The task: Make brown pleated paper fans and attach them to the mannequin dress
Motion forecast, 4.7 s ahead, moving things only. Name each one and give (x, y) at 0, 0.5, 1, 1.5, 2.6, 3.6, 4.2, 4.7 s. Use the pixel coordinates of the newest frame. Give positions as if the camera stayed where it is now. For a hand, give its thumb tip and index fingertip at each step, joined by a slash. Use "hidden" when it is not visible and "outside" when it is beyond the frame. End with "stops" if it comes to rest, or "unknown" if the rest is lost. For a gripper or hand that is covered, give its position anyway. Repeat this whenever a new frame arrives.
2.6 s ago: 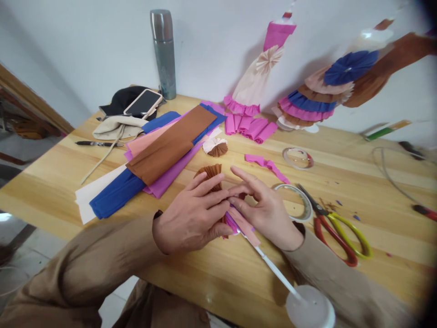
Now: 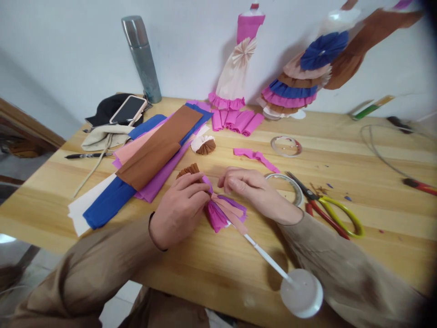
brown pleated paper fan: (190, 173) (185, 172) (184, 173) (184, 176) (184, 177) (184, 176) (196, 202) (198, 204)
left hand: (206, 198)/(212, 201) (200, 191)/(215, 179) (198, 194)/(220, 176) (203, 196)/(214, 190) (208, 198)/(214, 200) (207, 199)/(214, 199) stops
right hand: (226, 179)/(236, 197) (223, 181)/(228, 199) (215, 183)/(212, 199) (212, 181)/(213, 197) (217, 178)/(220, 196) stops

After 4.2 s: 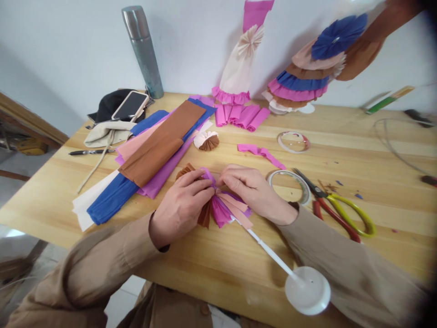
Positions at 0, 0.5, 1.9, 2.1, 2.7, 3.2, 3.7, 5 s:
brown pleated paper fan: (199, 199) (201, 201) (194, 177) (194, 175) (194, 187) (195, 185) (195, 185) (199, 182)
left hand: (206, 195)/(220, 194) (207, 195)/(219, 193) (215, 204)/(219, 193) (215, 202)/(220, 192) (234, 249)/(230, 209) (231, 248)/(226, 199) (228, 247)/(226, 202) (212, 219)/(208, 219)
right hand: (221, 175)/(225, 193) (221, 175)/(226, 194) (222, 180)/(227, 198) (223, 179)/(229, 198) (223, 180)/(221, 195) (222, 183)/(222, 197) (220, 194)/(218, 201) (215, 211)/(221, 205)

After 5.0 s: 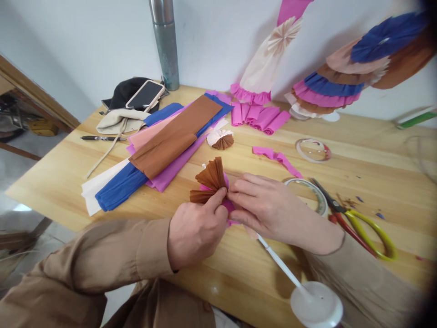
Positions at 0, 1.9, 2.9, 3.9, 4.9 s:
left hand: (221, 220)/(216, 219) (210, 218)/(213, 218) (220, 206)/(228, 208) (221, 201)/(231, 186) (219, 201)/(229, 193)

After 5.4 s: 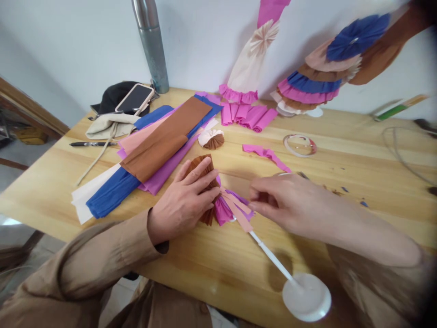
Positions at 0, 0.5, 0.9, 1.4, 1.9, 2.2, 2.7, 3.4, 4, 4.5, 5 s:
brown pleated paper fan: (204, 184) (204, 190) (203, 162) (223, 124) (205, 133) (250, 111) hidden hidden hidden hidden hidden
white mannequin with magenta pleated dress: (231, 207) (226, 193) (222, 183) (214, 169) (202, 175) (215, 167) hidden (369, 160) (349, 148) (364, 163) (400, 175)
left hand: (212, 200)/(222, 192) (197, 177)/(207, 166) (146, 134)/(154, 126) (195, 181)/(211, 149) (191, 161)/(188, 153) (234, 149)/(216, 138) unknown

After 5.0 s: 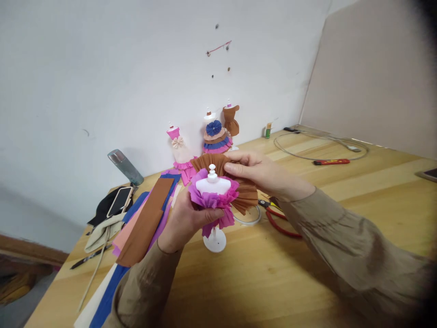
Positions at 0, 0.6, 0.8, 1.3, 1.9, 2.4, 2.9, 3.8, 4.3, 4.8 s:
brown pleated paper fan: (224, 171) (219, 170) (219, 169) (218, 170) (192, 161) (186, 160) (189, 160) (180, 162) (179, 165) (190, 171)
white mannequin with magenta pleated dress: (214, 205) (209, 201) (209, 200) (207, 200) (190, 187) (185, 188) (187, 188) (174, 192) (175, 191) (182, 194)
left hand: (228, 211)/(216, 189) (220, 203)/(209, 184) (220, 202)/(207, 182) (217, 204)/(206, 183) (190, 178)/(184, 171) (183, 176)/(175, 167) (186, 180)/(178, 168) (176, 183)/(168, 168) (178, 179)/(171, 171) (181, 181)/(180, 177)
right hand: (221, 168)/(206, 168) (219, 171)/(216, 170) (217, 167)/(215, 165) (220, 156)/(219, 168) (213, 173)/(218, 186) (215, 209)/(225, 212) (216, 204)/(225, 206) (218, 200)/(229, 202) (222, 192)/(228, 195) (217, 196)/(212, 191)

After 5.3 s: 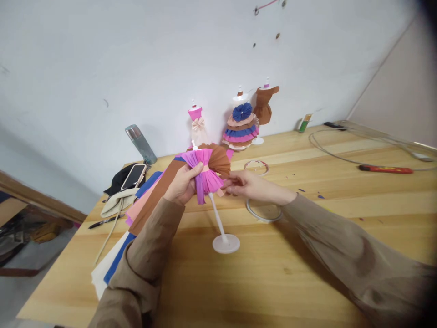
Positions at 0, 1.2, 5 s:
brown pleated paper fan: (216, 159) (232, 148) (218, 149)
white mannequin with magenta pleated dress: (206, 178) (218, 180) (211, 182)
left hand: (206, 162)/(204, 165) (229, 182)/(213, 161) (202, 159)/(201, 158)
right hand: (224, 191)/(219, 186) (234, 168)/(226, 148) (218, 197)/(219, 202)

